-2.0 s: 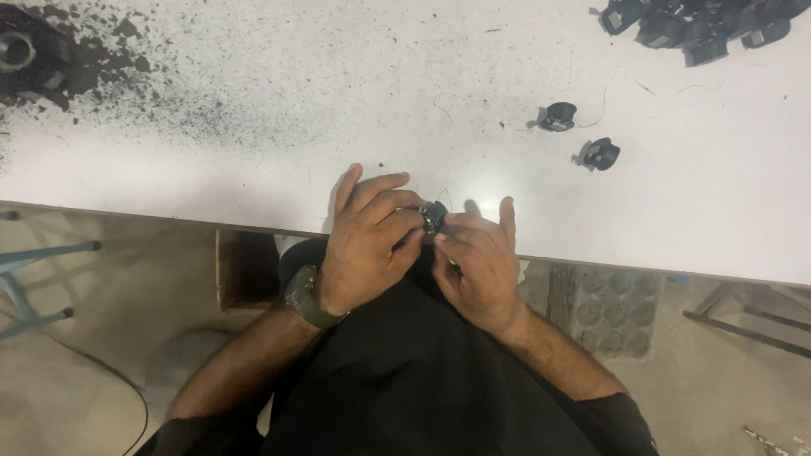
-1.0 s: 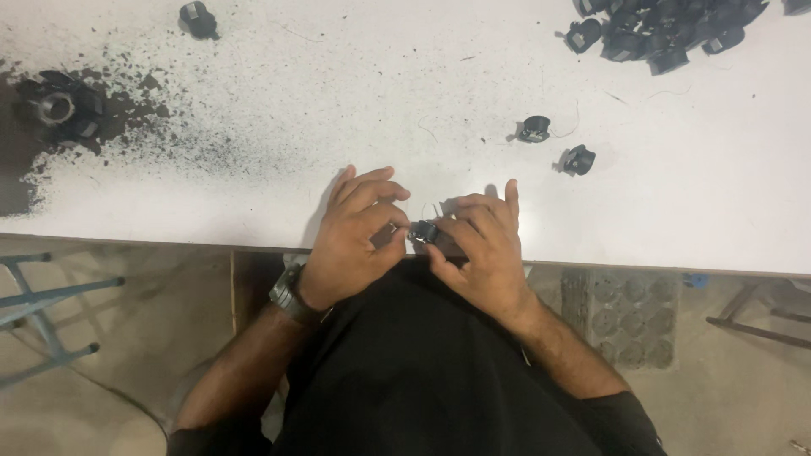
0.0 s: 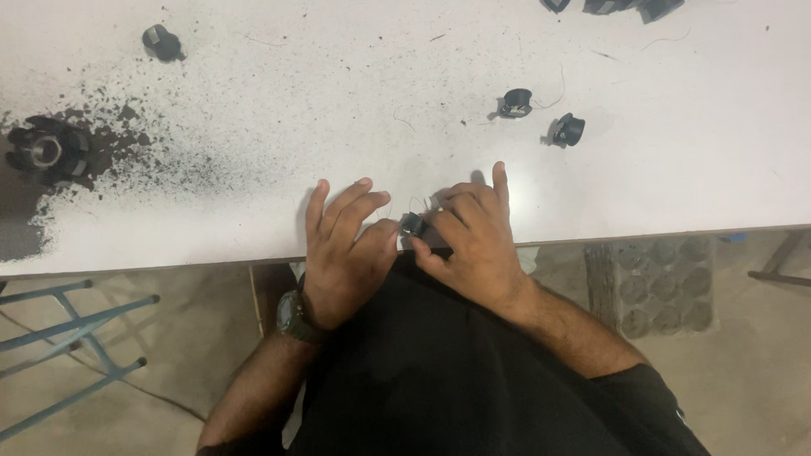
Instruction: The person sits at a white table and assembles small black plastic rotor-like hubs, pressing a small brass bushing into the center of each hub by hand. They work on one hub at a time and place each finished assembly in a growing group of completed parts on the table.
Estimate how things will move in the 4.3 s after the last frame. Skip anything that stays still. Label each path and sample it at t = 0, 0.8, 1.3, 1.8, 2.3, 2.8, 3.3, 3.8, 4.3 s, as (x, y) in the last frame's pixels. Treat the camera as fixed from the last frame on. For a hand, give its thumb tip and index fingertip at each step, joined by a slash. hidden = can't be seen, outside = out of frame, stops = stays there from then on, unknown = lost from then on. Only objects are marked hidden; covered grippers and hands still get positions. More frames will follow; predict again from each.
small blade with taped handle: (431, 205) (436, 200) (448, 252) (572, 113) (462, 183) (440, 200) (445, 214) (450, 255) (447, 258)
small black plastic bobbin: (413, 224) (412, 225) (426, 222) (538, 67) hidden hidden hidden hidden hidden
small black plastic bobbin: (161, 42) (161, 42) (161, 42) (161, 42) (302, 143) (426, 228) stops
left hand: (389, 233)/(389, 230) (393, 233)/(387, 234) (414, 238)/(402, 233) (268, 94)/(236, 66) (315, 141)/(312, 129) (411, 246)/(420, 209) (414, 242)/(414, 225) (419, 245)/(415, 230) (416, 244)/(413, 242)
right hand: (418, 243)/(430, 223) (427, 244)/(430, 219) (443, 247)/(440, 237) (552, 126)/(568, 105) (458, 209)/(452, 192) (421, 242)/(437, 218) (442, 240)/(444, 221) (440, 251)/(443, 241) (435, 252)/(437, 247)

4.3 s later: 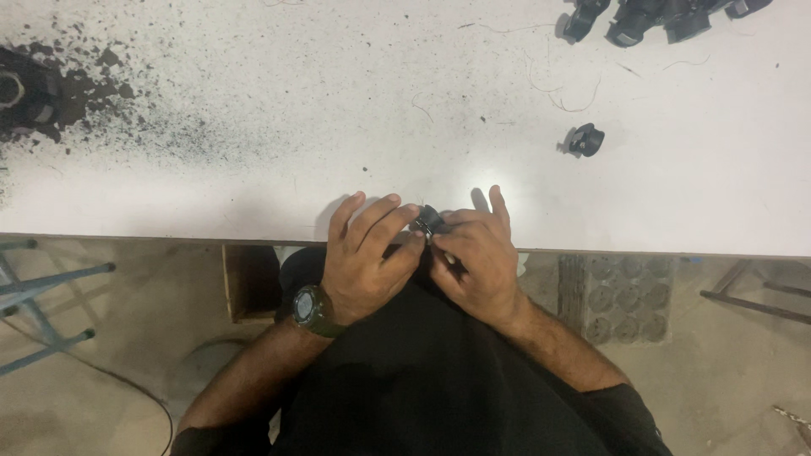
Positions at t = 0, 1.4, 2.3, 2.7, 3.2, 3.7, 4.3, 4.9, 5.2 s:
small blade with taped handle: (446, 256) (446, 194) (443, 202) (449, 252) (452, 202) (442, 207) (459, 257) (458, 264) (541, 210)
small black plastic bobbin: (427, 220) (427, 215) (422, 224) (429, 227) (423, 226) (421, 233) (435, 229) (438, 230) (499, 186)
left hand: (417, 238)/(415, 236) (405, 225)/(404, 207) (399, 229)/(395, 226) (411, 234)/(401, 231) (406, 243)/(403, 233) (404, 237)/(399, 234) (421, 240)/(408, 236) (423, 242)/(411, 240) (475, 232)/(472, 198)
right hand: (433, 248)/(438, 243) (434, 237)/(446, 206) (429, 241)/(438, 214) (445, 246)/(448, 235) (426, 242)/(436, 211) (426, 251)/(436, 223) (454, 252)/(457, 243) (448, 257)/(447, 250) (534, 219)/(556, 205)

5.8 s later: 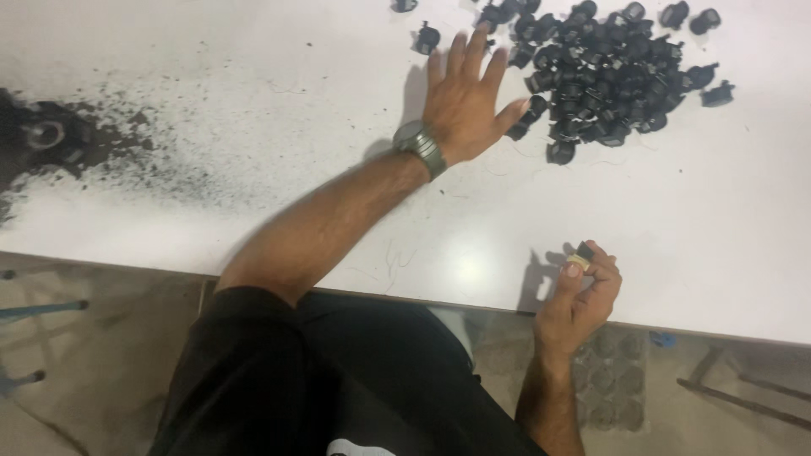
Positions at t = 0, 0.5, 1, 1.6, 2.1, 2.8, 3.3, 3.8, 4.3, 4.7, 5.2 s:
small blade with taped handle: (580, 257) (361, 261) (396, 253) (435, 250) (440, 270) (424, 255) (421, 286) stops
black rotor hub with metal center: (44, 134) (44, 134) (176, 141) (406, 238) (393, 264) (388, 266) (392, 268) stops
black rotor hub with metal center: hidden outside outside (50, 102) (73, 113) stops
left hand: (525, 124)/(516, 65) (248, 326)/(259, 285) (206, 152)/(133, 104) (208, 158)/(128, 89) (405, 290)/(385, 230) (376, 286)/(378, 261) (392, 272)/(390, 256) (392, 268)/(391, 256) (396, 267)/(391, 262) (395, 268)/(389, 263) (380, 266)/(370, 252)
right hand: (572, 265)/(576, 262) (373, 272)/(377, 243) (397, 262)/(399, 260) (433, 260)/(436, 260) (436, 272)/(451, 268) (419, 263)/(431, 254) (412, 283)/(421, 271) (411, 282)/(418, 271) (411, 280)/(417, 268) (412, 279)/(417, 269) (415, 280)/(425, 274)

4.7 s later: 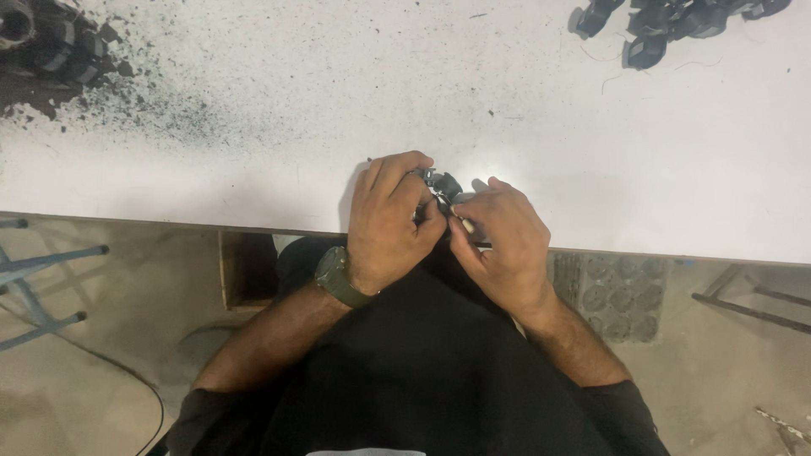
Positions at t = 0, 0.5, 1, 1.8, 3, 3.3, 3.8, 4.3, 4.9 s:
small blade with taped handle: (464, 223) (464, 219) (476, 219) (467, 219) (469, 228) (460, 230) (456, 232) (478, 222) (485, 108)
black rotor hub with metal center: (427, 204) (430, 211) (429, 204) (425, 206) (434, 212) (431, 214) (430, 217) (449, 211) (438, 188)
left hand: (430, 204)/(425, 199) (417, 203)/(406, 188) (424, 201)/(414, 181) (425, 204)/(414, 180) (420, 198)/(421, 186) (420, 203)/(420, 189) (417, 214)/(412, 203) (396, 200)/(391, 188) (456, 4)/outside
right hand: (453, 216)/(461, 206) (456, 218)/(471, 211) (458, 211)/(471, 201) (452, 209)/(464, 201) (452, 220)/(465, 212) (444, 225)/(454, 215) (444, 229)/(454, 221) (469, 215)/(475, 208) (487, 139)/(493, 120)

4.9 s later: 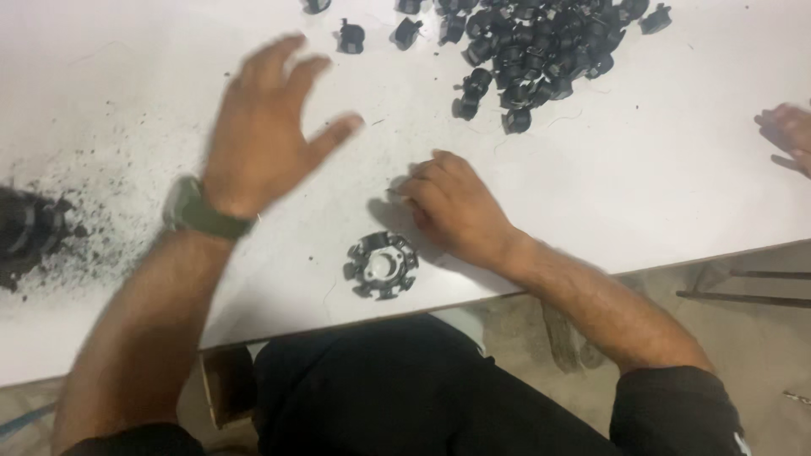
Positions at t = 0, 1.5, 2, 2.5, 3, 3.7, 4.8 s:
small blade with taped handle: (398, 191) hidden (650, 52) (624, 63) (403, 262) (497, 186) (399, 260)
black rotor hub with metal center: (381, 265) (381, 265) (381, 265) (381, 265) (400, 231) (534, 140) (534, 140)
black rotor hub with metal center: (13, 228) (13, 228) (13, 228) (13, 228) (13, 228) (244, 247) (352, 261)
right hand: (408, 214)/(406, 200) (754, 145)/(757, 95) (744, 61)/(782, 15) (629, 84)/(633, 62) (417, 272)/(397, 273) (498, 196)/(499, 186) (391, 263)/(391, 247)

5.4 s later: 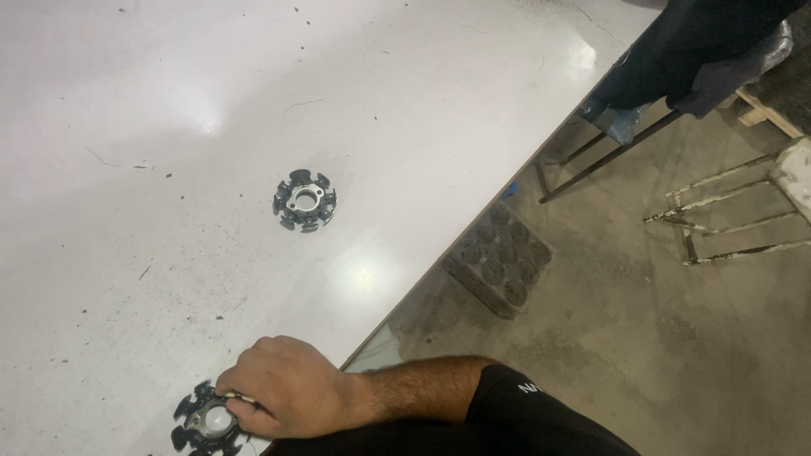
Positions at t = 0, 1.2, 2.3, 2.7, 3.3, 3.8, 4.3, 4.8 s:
small blade with taped handle: (243, 399) hidden hidden hidden (265, 338) (247, 306) hidden hidden
black rotor hub with metal center: (214, 419) hidden hidden hidden (218, 387) (198, 382) stops

